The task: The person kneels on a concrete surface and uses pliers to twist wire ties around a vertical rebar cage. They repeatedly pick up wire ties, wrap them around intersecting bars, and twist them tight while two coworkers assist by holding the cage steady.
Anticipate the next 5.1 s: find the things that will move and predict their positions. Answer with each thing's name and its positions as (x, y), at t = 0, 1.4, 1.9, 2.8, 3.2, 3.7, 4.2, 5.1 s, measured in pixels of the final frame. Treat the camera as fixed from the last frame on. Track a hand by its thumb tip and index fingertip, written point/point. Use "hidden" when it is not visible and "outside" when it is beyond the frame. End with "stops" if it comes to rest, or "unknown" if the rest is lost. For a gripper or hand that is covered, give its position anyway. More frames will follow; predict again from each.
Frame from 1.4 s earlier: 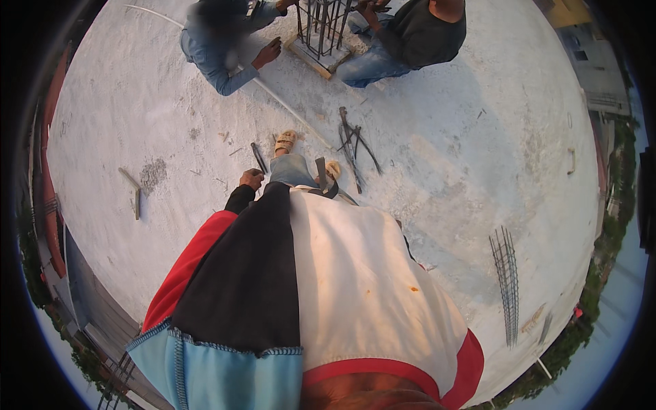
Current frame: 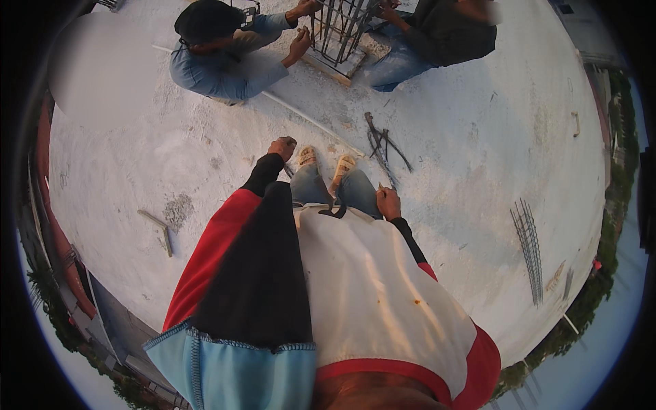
left hand: (294, 146)/(294, 143) (348, 46)/(351, 43) (342, 37)/(353, 41) (339, 37)/(352, 40) (351, 41)/(344, 41) (355, 43)/(351, 41) (349, 38)/(345, 37) (347, 40)/(344, 40)
right hand: (378, 191)/(378, 191) (369, 134)/(375, 129) stops

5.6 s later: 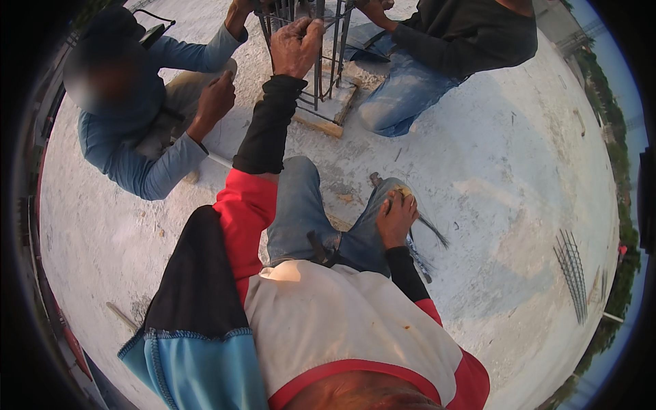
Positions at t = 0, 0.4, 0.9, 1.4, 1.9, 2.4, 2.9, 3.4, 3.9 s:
thin wire tie: hidden hidden hidden hidden hidden hidden (441, 186) (488, 184) (398, 182)
left hand: (316, 27)/(315, 30) (313, 133)/(309, 122) (282, 159)/(276, 155) (275, 167)/(271, 164) (283, 166)/(277, 163) (278, 170)/(273, 167) (286, 164)/(280, 160) (312, 157)/(313, 150) (398, 195)/(400, 181)
right hand: (387, 204)/(393, 194) (385, 202)/(390, 192) (426, 200)/(426, 197) (424, 214)/(438, 208) (382, 178)/(390, 180) (385, 181)/(392, 181) (437, 180)/(438, 182) (517, 198)/(520, 195) (386, 199)/(395, 191)

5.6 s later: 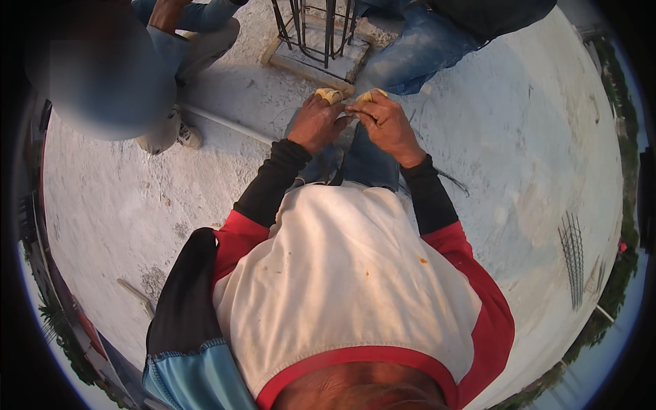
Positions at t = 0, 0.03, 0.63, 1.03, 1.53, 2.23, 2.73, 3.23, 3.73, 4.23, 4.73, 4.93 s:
thin wire tie: (346, 105) (348, 102) (346, 94) (352, 98) (371, 123) (369, 136) (370, 130) (372, 130) (376, 132) (375, 134) (368, 129) (363, 121)
left hand: (339, 117)/(338, 102) (347, 116)/(345, 104) (309, 53)/(320, 67) (309, 71)/(330, 85) (353, 125)/(360, 137) (355, 143)/(359, 149) (349, 132)/(357, 147) (350, 128)/(353, 136) (351, 135)/(353, 130) (349, 137)/(355, 134) (344, 131)/(344, 133) (352, 122)/(346, 121)
right hand: (364, 115)/(356, 107) (365, 110)/(358, 102) (355, 109)/(352, 101) (370, 114)/(365, 105) (400, 128)/(386, 119) (395, 136)/(383, 129) (399, 140)/(389, 131) (394, 137)/(391, 134) (397, 142)/(396, 143) (403, 140)/(398, 134) (387, 130)/(384, 124) (378, 124)/(375, 118)

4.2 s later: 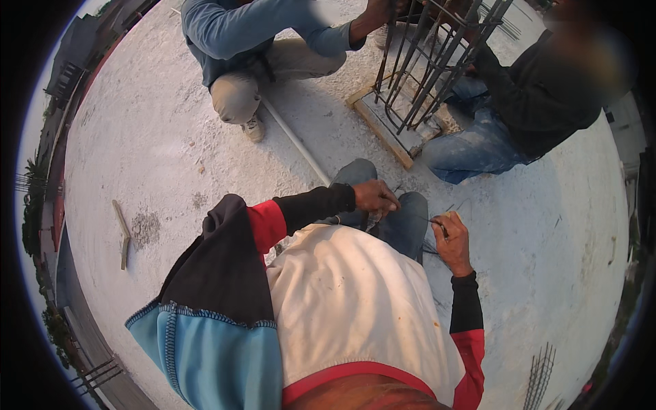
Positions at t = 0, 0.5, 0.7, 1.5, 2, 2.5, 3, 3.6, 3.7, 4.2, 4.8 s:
black metal pliers: hidden hidden hidden hidden hidden hidden hidden hidden (415, 264) (401, 259) (401, 264)
thin wire tie: (415, 214) (412, 206) (411, 197) (406, 126) (404, 134) stops
left hand: (393, 207)/(399, 206) (391, 200)/(390, 202) (400, 196)/(395, 192) (392, 131)/(389, 124) (396, 134)/(399, 135) (399, 137)/(402, 137) (395, 135)/(392, 139) (366, 137)/(362, 140) (340, 147)/(338, 149) (311, 169)/(309, 169) (307, 181)/(309, 175)
right hand: (436, 229)/(434, 223) (427, 216)/(427, 210) (422, 207)/(422, 201) (428, 127)/(427, 127) (409, 136)/(408, 135) (403, 138)/(404, 141) (406, 142)/(404, 141) (427, 216)/(424, 212) (436, 251)/(435, 248) (402, 265)/(404, 262) (403, 268)/(404, 266)

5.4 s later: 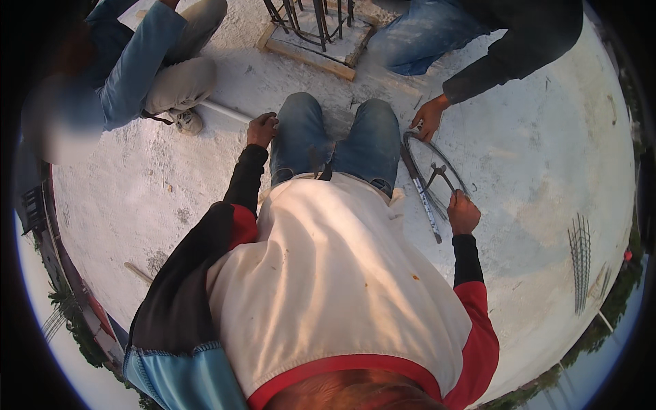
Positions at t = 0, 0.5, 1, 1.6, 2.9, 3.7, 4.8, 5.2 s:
black metal pliers: (441, 182) (374, 87) (337, 69) (339, 67) (335, 65) (343, 63) (342, 63) (354, 62)
left hand: (274, 119)/(276, 114) (353, 89)/(363, 89) (333, 71)/(333, 77) (336, 63)/(338, 68) (334, 66)/(340, 75) (344, 66)/(349, 71) (342, 64)/(351, 69) (361, 64)/(367, 69)
right hand: (453, 196)/(457, 194) (392, 111)/(398, 109) (348, 76)/(351, 78) (340, 88)/(355, 72) (342, 80)/(334, 86) (351, 84)/(362, 78) (348, 87)/(357, 84) (372, 83)/(376, 75)

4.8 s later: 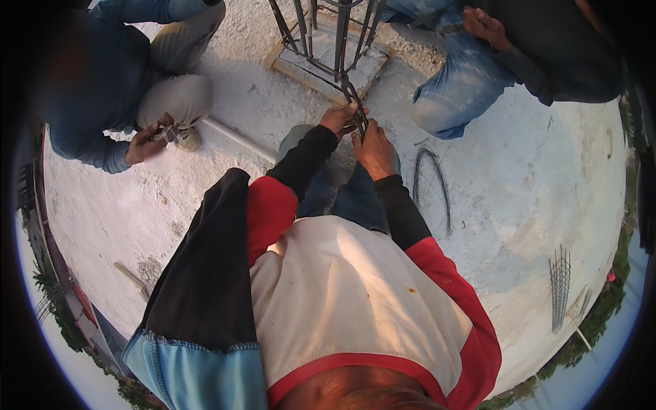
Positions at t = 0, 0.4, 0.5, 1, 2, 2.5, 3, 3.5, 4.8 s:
left hand: (354, 102)/(362, 107) (372, 101)/(377, 105) (372, 101)/(378, 105) (354, 105)/(361, 109) (350, 106)/(359, 109) (349, 103)/(359, 106) (356, 100)/(362, 103) (349, 98)/(352, 104) (351, 100)/(352, 105)
right hand: (358, 131)/(366, 127) (380, 124)/(386, 115) (381, 123)/(387, 116) (363, 129)/(362, 130) (360, 128)/(357, 133) (359, 127)/(354, 129) (359, 129)/(373, 124) (364, 119)/(357, 124) (360, 124)/(375, 117)

